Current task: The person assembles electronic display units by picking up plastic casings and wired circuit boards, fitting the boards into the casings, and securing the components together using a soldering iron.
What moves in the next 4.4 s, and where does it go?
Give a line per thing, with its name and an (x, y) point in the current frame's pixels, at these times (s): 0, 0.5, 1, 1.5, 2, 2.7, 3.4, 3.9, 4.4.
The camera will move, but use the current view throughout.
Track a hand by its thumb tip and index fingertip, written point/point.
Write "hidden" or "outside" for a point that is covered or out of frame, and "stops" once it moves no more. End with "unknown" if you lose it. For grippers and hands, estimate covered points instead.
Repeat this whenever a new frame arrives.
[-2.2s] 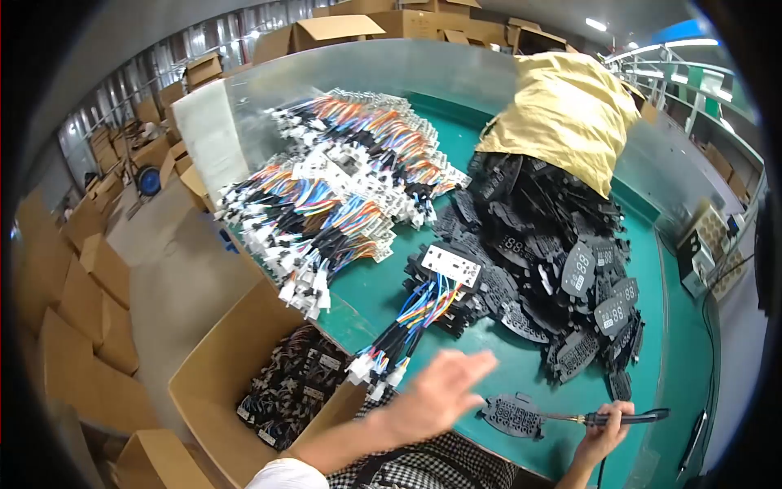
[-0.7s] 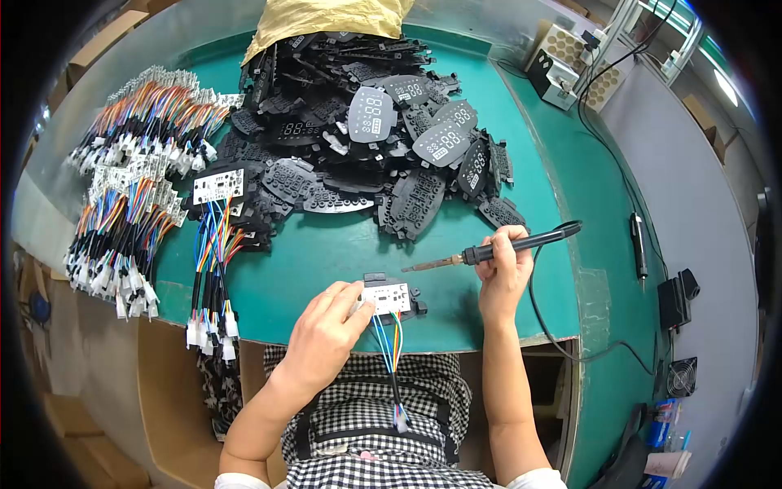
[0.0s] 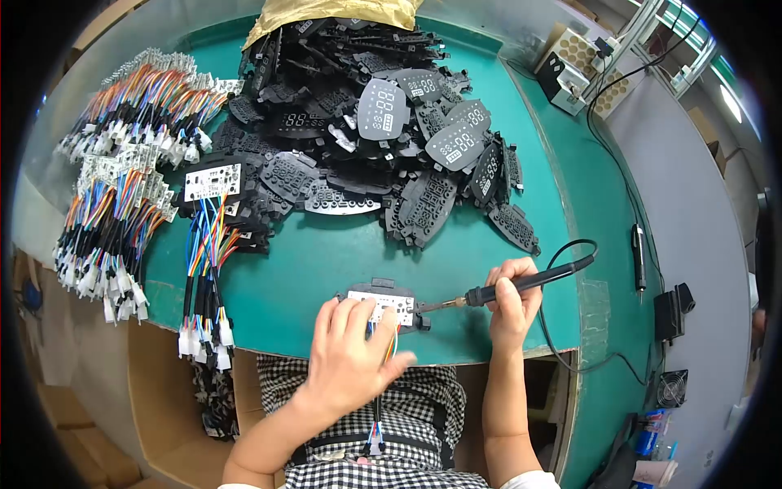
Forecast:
black soldering iron: (496, 292) (483, 295) (481, 296) (482, 295) (482, 296) (473, 279) stops
left hand: (405, 362)/(389, 317) (378, 344)/(389, 318) stops
right hand: (501, 278)/(505, 278) (486, 284)/(494, 283) (484, 284)/(494, 283) (483, 286)/(493, 285) (482, 287)/(493, 285) (475, 268)/(484, 267) stops

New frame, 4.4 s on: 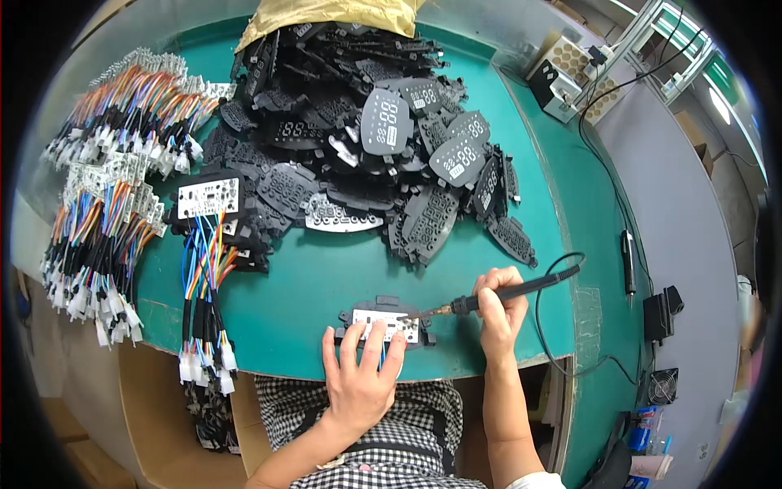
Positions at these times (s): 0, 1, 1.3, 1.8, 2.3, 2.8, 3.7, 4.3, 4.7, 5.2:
black soldering iron: (480, 301) (442, 295) (441, 295) (442, 296) (443, 296) (479, 299) (446, 310) (445, 310) (445, 310) (492, 299)
right hand: (484, 289)/(492, 291) (437, 286)/(443, 285) (436, 287)/(443, 285) (436, 288)/(444, 285) (435, 289)/(444, 287) (485, 283)/(487, 289) (444, 300)/(451, 299) (442, 300)/(451, 301) (442, 302)/(450, 301) (513, 284)/(512, 287)

